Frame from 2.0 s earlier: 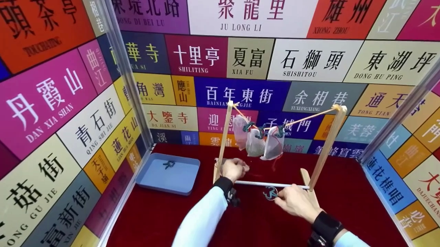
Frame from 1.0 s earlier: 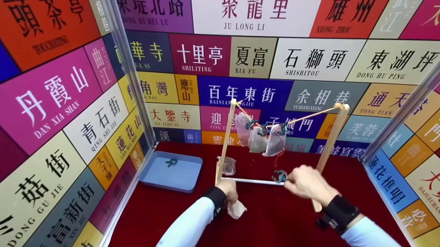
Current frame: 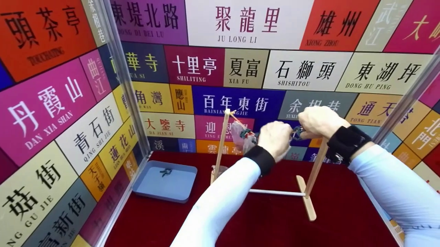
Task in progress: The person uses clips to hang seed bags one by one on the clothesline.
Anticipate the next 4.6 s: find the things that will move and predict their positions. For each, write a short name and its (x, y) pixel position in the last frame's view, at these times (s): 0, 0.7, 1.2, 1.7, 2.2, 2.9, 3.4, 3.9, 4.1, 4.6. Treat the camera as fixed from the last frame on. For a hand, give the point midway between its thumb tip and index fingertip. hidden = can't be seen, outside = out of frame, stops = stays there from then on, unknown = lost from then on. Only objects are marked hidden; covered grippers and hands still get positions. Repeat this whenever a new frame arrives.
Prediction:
white mesh seed bag: (272, 181) (282, 154) (286, 153) stops
left hand: (291, 135) (293, 129) (293, 131) (271, 146) (229, 164) (186, 174) (175, 179) (178, 180) stops
right hand: (309, 130) (304, 136) (300, 139) (299, 160) (290, 175) (286, 189) (285, 198) (285, 210) (286, 212) (285, 214)

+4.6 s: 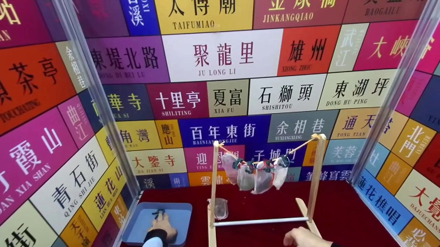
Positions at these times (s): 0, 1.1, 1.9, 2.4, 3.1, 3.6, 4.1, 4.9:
teal clip: (159, 213) hidden (234, 238) (255, 245) outside outside outside (303, 152)
white mesh seed bag: (220, 209) (220, 209) (220, 209) (220, 209) (220, 209) (221, 206) (243, 209) (294, 215)
left hand: (174, 218) (170, 221) (235, 225) (258, 232) (228, 210) (227, 204) (239, 198) (297, 190)
right hand: (289, 245) outside (262, 242) (266, 246) outside outside outside (320, 156)

